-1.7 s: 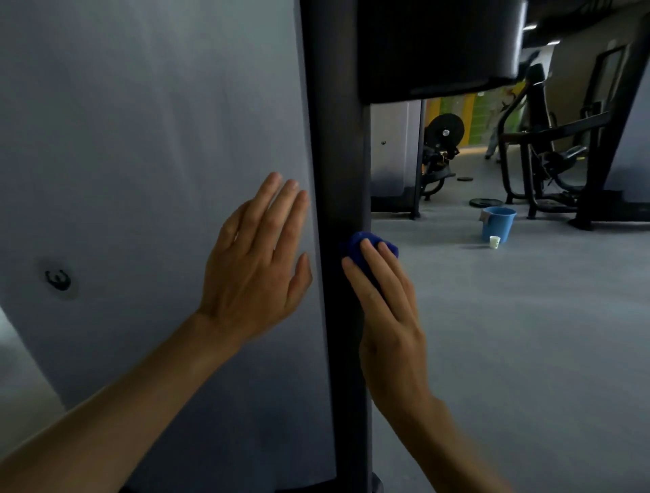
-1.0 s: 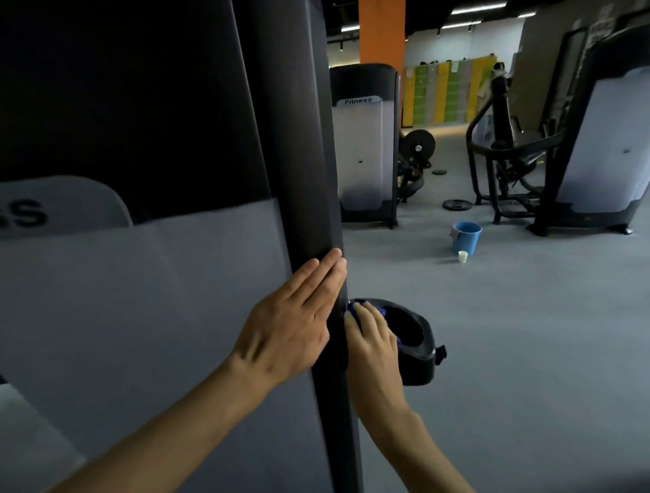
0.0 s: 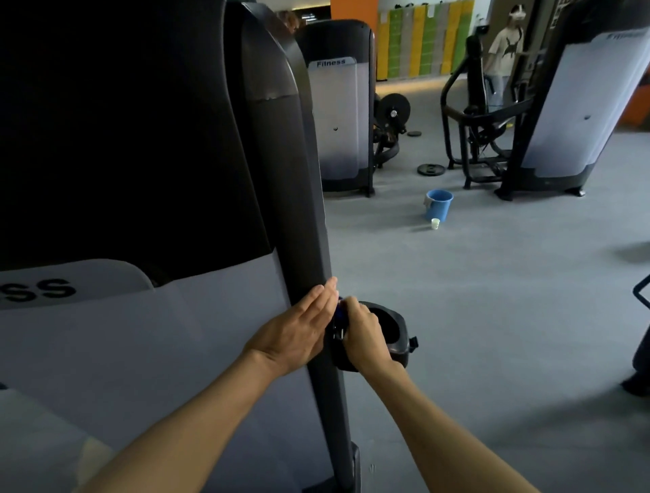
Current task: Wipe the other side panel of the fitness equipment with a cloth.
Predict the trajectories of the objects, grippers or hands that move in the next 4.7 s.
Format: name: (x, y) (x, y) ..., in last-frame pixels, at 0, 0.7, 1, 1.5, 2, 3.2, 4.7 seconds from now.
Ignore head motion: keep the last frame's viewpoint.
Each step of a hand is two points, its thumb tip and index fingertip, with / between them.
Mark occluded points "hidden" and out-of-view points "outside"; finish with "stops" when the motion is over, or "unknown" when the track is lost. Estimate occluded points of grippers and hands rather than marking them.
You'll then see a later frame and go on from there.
blue cleaning cloth: (343, 302) (452, 285) (473, 253) (407, 190) (314, 168) (237, 83) outside
left hand: (325, 323)/(330, 280) (390, 288)/(375, 264) (407, 264)/(396, 242) (368, 216)/(358, 209) (335, 174)/(305, 192) (274, 138)/(245, 51) (305, 148)/(308, 45)
right hand: (347, 325)/(344, 316) (470, 292)/(455, 284) (492, 259)/(478, 245) (418, 192)/(408, 183) (324, 171)/(310, 161) (238, 89)/(224, 68) (267, 12)/outside

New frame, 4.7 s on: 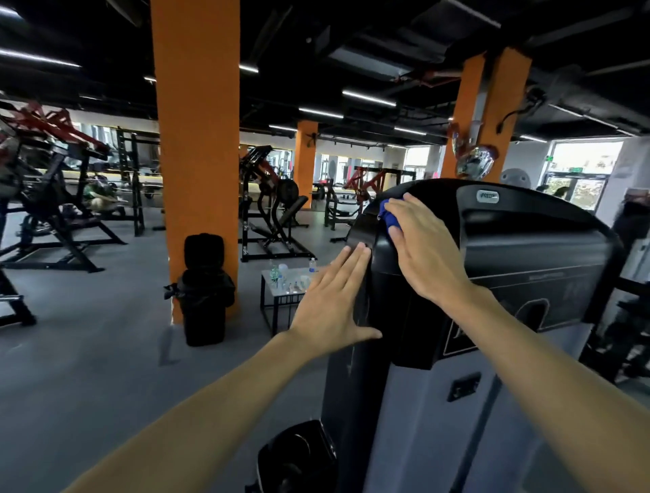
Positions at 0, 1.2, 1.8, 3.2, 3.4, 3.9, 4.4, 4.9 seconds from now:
blue cleaning cloth: (389, 212) (363, 230) (352, 243) (342, 325) (335, 375) (328, 417) (329, 442) (333, 441)
left hand: (385, 333)/(364, 246) (367, 370)/(345, 276) (361, 377)/(345, 288) (333, 463)/(330, 384) (330, 476)/(330, 397) (318, 479)/(311, 428) stops
right hand: (396, 228)/(390, 204) (370, 262)/(362, 222) (355, 264)/(360, 229) (359, 354)/(343, 319) (346, 417)/(329, 378) (329, 452)/(322, 418) (351, 460)/(332, 439) (349, 468)/(328, 442)

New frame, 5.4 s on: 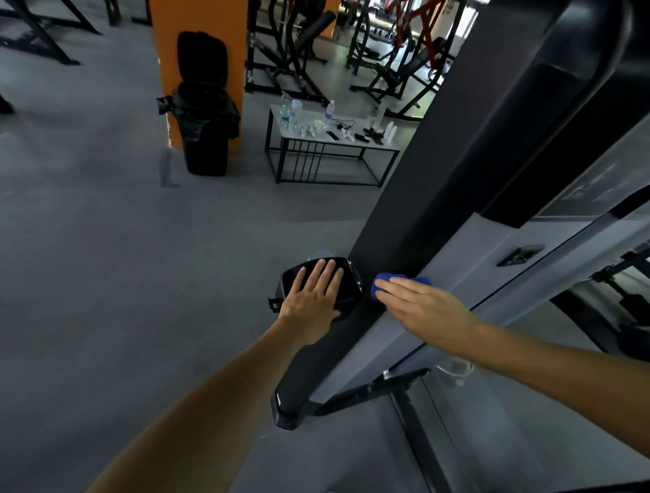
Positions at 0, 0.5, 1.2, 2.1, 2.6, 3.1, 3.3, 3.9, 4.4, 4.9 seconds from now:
blue cleaning cloth: (394, 285) (364, 276) (395, 237) (371, 300) (359, 326) (333, 330) (335, 332) (314, 353) (316, 353) (313, 346)
left hand: (337, 306)/(337, 265) (338, 306)/(337, 265) (337, 309)/(336, 267) (314, 313)/(332, 300) (307, 315)/(327, 306) (323, 360)/(318, 328) (325, 370)/(321, 326) (318, 366)/(313, 345) (314, 379)/(309, 356) (310, 379)/(307, 358)
right hand: (404, 302)/(383, 287) (370, 304)/(358, 283) (410, 247)/(392, 219) (376, 310)/(368, 296) (363, 338)/(350, 321) (350, 346)/(342, 320) (334, 344)/(327, 332) (325, 364)/(314, 348) (324, 364)/(312, 351) (310, 363)/(309, 345)

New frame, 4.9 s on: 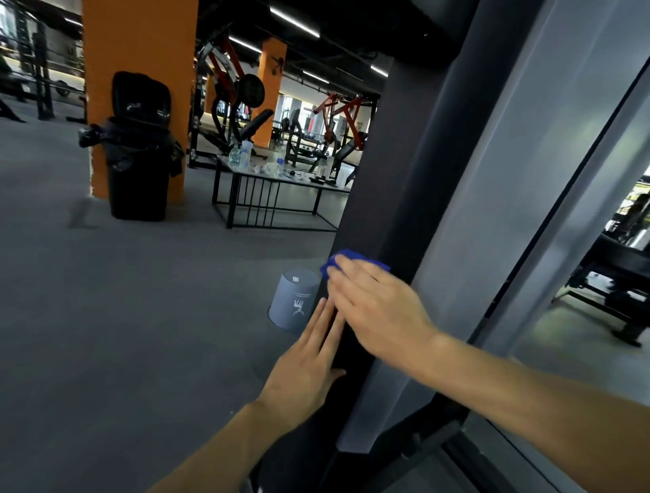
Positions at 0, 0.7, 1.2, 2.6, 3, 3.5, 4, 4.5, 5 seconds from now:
blue cleaning cloth: (351, 265) (344, 266) (324, 328) (312, 371) (272, 482) (253, 491) outside outside outside
left hand: (345, 373)/(340, 307) (327, 396)/(327, 335) (311, 420)/(317, 358) outside/(280, 453) outside outside outside outside outside
right hand: (353, 299)/(340, 276) (355, 280)/(353, 248) (346, 361)/(330, 320) (338, 392)/(318, 360) outside/(269, 480) outside/(241, 486) outside outside outside

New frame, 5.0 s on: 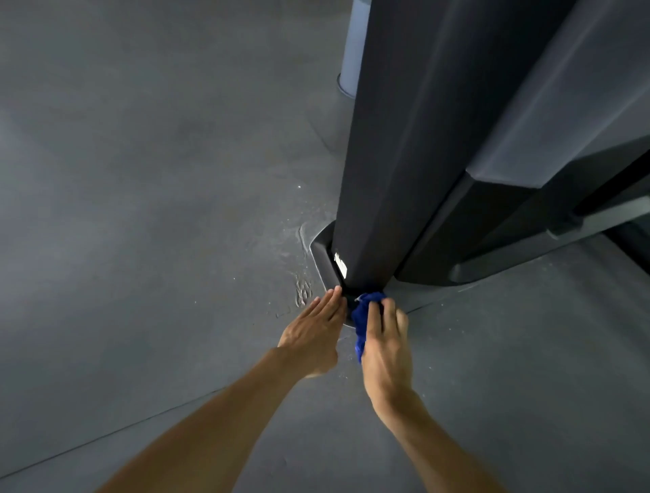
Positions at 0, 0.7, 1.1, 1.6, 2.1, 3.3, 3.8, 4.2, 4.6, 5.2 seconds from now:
blue cleaning cloth: (366, 319) (316, 266) (317, 271) (364, 314) (435, 317) (459, 262) (468, 259) (477, 257) (552, 235) (582, 220)
left hand: (326, 335)/(346, 289) (290, 326)/(304, 284) (289, 332)/(285, 288) (314, 336)/(314, 293) (380, 310)/(408, 252) (460, 242)/(538, 226) (467, 244)/(532, 228) (501, 252)/(550, 231) (521, 237)/(573, 223) (524, 232)/(575, 218)
right hand: (368, 357)/(374, 315) (326, 287)/(330, 260) (330, 296)/(328, 265) (390, 349)/(373, 313) (423, 389)/(445, 322) (423, 280)/(483, 258) (430, 276)/(498, 254) (442, 272)/(504, 250) (532, 242)/(584, 225) (563, 244)/(583, 220)

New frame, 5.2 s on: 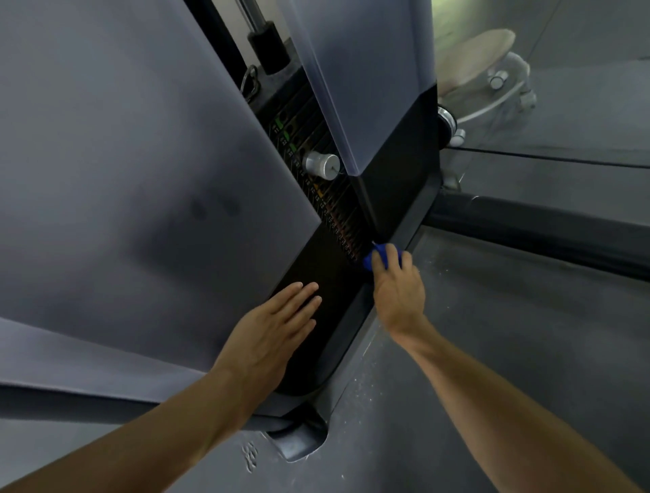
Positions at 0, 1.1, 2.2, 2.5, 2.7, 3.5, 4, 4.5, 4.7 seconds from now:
blue cleaning cloth: (380, 257) (427, 196) (383, 266) (378, 279) (397, 260) (420, 210) (432, 173) (432, 167) (438, 133)
left hand: (299, 348)/(327, 309) (363, 201)/(404, 167) (372, 197)/(406, 169) (371, 198)/(402, 167) (375, 196)/(406, 166) (396, 186)/(421, 143) (412, 146)/(435, 112) (427, 112)/(453, 67) (435, 76)/(462, 33)
right hand: (381, 284)/(381, 255) (420, 217)/(433, 182) (383, 305)/(377, 255) (355, 333)/(368, 279) (370, 282)/(393, 248) (415, 240)/(426, 197) (426, 191)/(451, 157) (435, 172)/(449, 148) (441, 136)/(448, 108)

